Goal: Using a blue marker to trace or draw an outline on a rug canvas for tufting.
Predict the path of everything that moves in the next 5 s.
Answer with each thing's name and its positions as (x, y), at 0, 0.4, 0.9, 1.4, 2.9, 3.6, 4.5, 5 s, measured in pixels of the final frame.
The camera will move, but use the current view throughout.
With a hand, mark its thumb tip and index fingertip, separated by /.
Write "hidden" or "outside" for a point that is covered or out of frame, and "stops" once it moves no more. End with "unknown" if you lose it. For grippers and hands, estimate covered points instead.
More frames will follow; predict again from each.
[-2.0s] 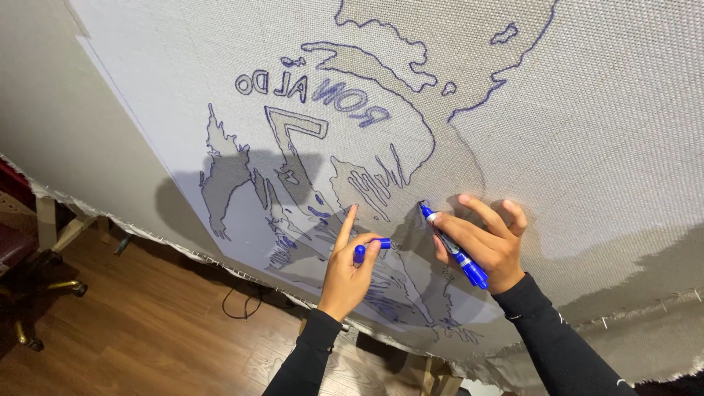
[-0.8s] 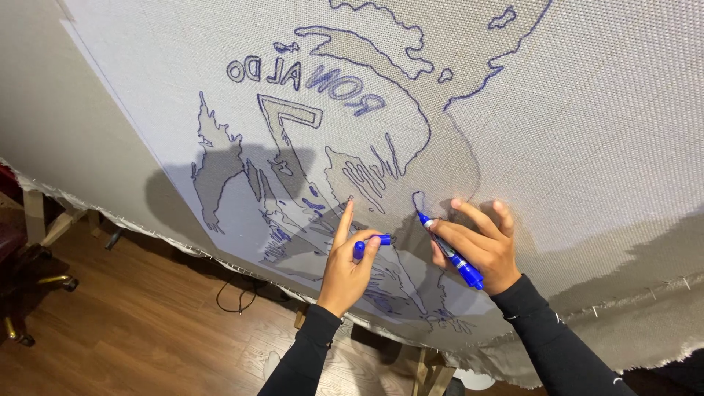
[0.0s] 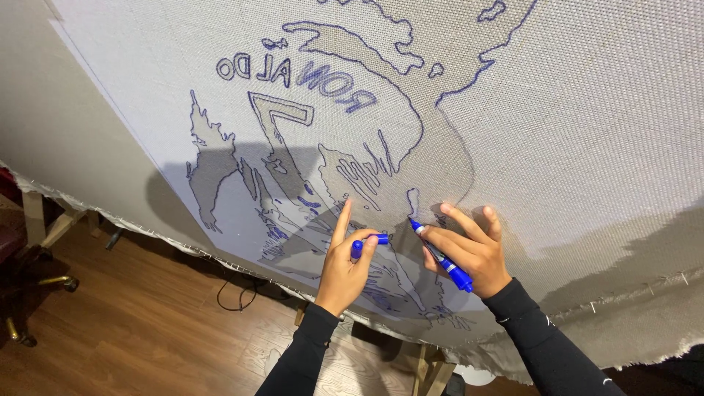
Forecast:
blue marker: (442, 256) (443, 257) (443, 257) (445, 255) (441, 243) (436, 241) (440, 244) (436, 250)
right hand: (426, 244)/(423, 232) (427, 244)/(424, 232) (427, 242)/(425, 231) (429, 240)/(428, 229) (426, 226)/(429, 215) (421, 226)/(423, 215) (426, 229)/(428, 219) (421, 234)/(423, 223)

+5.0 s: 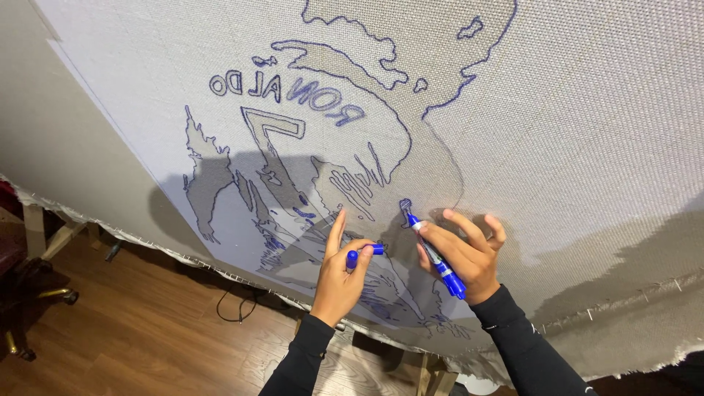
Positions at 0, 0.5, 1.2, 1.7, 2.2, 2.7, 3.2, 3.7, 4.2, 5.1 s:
right hand: (421, 240)/(422, 229) (420, 245)/(421, 234) (422, 247)/(421, 237) (418, 252)/(420, 242) (415, 253)/(415, 241) (417, 254)/(419, 244) (419, 248)/(421, 237) (418, 245)/(418, 233) (416, 244)/(416, 233) (411, 241)/(413, 229)

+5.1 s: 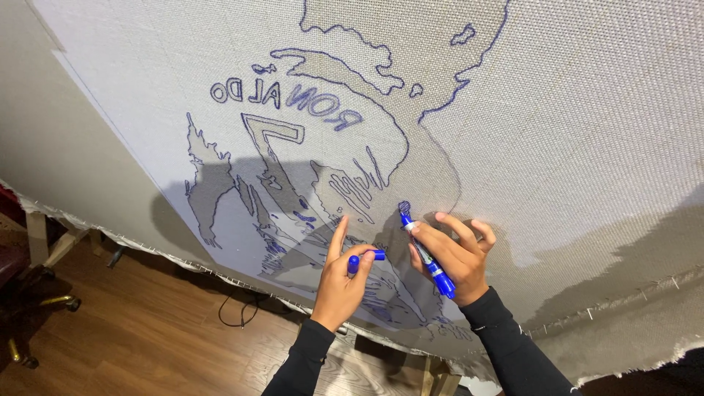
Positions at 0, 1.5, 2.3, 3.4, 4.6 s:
blue marker: (428, 257) (470, 277) (465, 273) (469, 273) (472, 269)
right hand: (413, 242)/(414, 230) (454, 260)/(454, 249) (449, 257)/(450, 246) (453, 257)/(455, 246) (455, 252)/(456, 240)

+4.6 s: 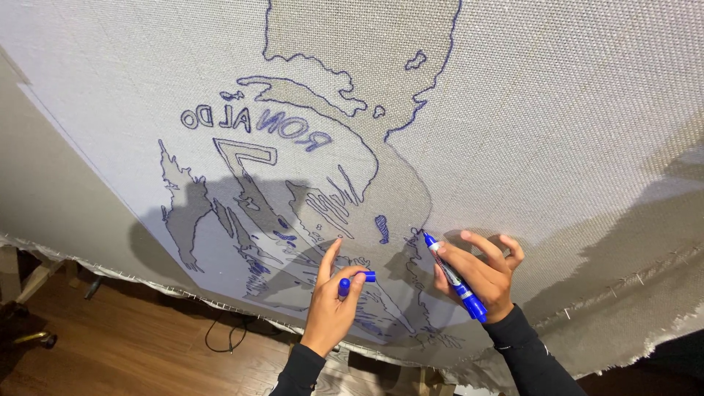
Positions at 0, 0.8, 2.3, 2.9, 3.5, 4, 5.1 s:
blue marker: (455, 278) (459, 273) (455, 255) (455, 252) (452, 249) (449, 243) (434, 232)
right hand: (438, 262)/(438, 250) (440, 256)/(445, 246) (435, 239)/(445, 228) (436, 235)/(446, 224) (434, 233)/(442, 223) (432, 229)/(440, 217) (415, 217)/(422, 205)

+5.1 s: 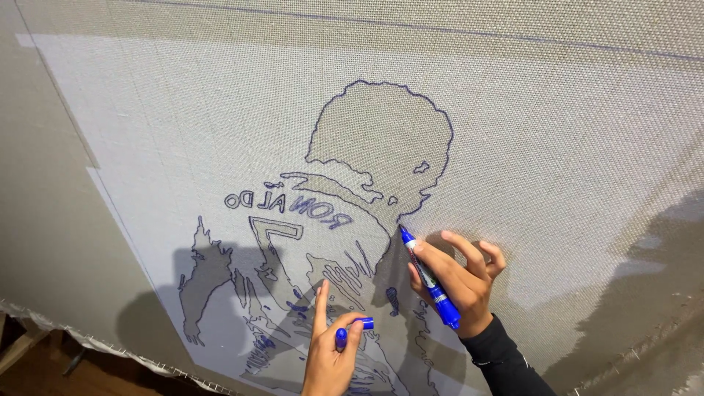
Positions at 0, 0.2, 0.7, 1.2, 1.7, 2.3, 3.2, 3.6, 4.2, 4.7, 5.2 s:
blue marker: (430, 278) (429, 278) (425, 257) (426, 257) (429, 259) (441, 252) (458, 236) (460, 237) (505, 278) (518, 315) outside
blue marker cap and spare marker: (353, 330) (353, 331) (351, 330) (352, 328) (352, 329) (352, 329) (354, 331) (354, 330) (357, 331) (356, 330) (340, 347)
left hand: (360, 323)/(363, 318) (359, 323)/(362, 318) (358, 321)/(361, 316) (358, 321)/(361, 317) (359, 321)/(361, 316) (357, 322)/(361, 319) (358, 321)/(360, 319) (359, 320)/(360, 317) (363, 322)/(366, 319) (362, 322)/(366, 318) (345, 340)/(348, 335)
right hand: (411, 263)/(417, 251) (411, 262)/(416, 249) (405, 240)/(408, 226) (405, 240)/(410, 226) (409, 241)/(412, 229) (418, 233)/(425, 219) (430, 219)/(442, 204) (433, 219)/(443, 204) (480, 257)/(492, 246) (509, 310)/(519, 297) (603, 395)/(611, 386)

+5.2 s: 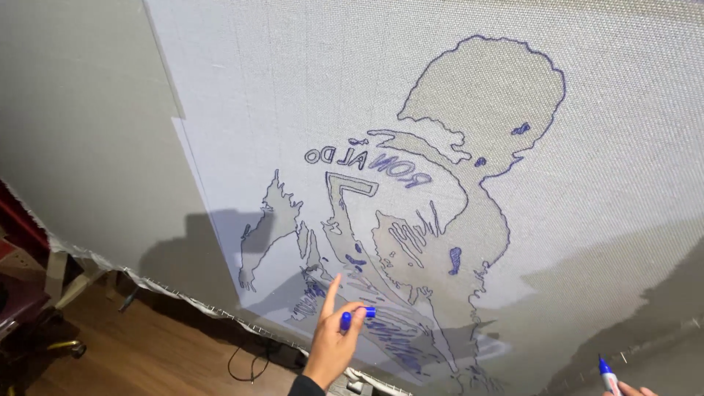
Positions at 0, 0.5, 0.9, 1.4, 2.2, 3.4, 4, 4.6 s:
blue marker: (611, 381) outside outside outside (482, 307) (476, 305) (477, 305) (470, 308)
blue marker cap and spare marker: (356, 317) (317, 322) (299, 347) (368, 315) (340, 277) (341, 281) stops
left hand: (362, 310)/(364, 307) (323, 314)/(330, 307) (291, 339)/(298, 332) (375, 305)/(384, 299) (349, 269)/(354, 264) (349, 274)/(356, 268) stops
right hand: (603, 370)/(612, 362) outside outside outside (457, 281)/(474, 269) (452, 279)/(469, 269) (451, 279)/(469, 271) (446, 282)/(460, 273)

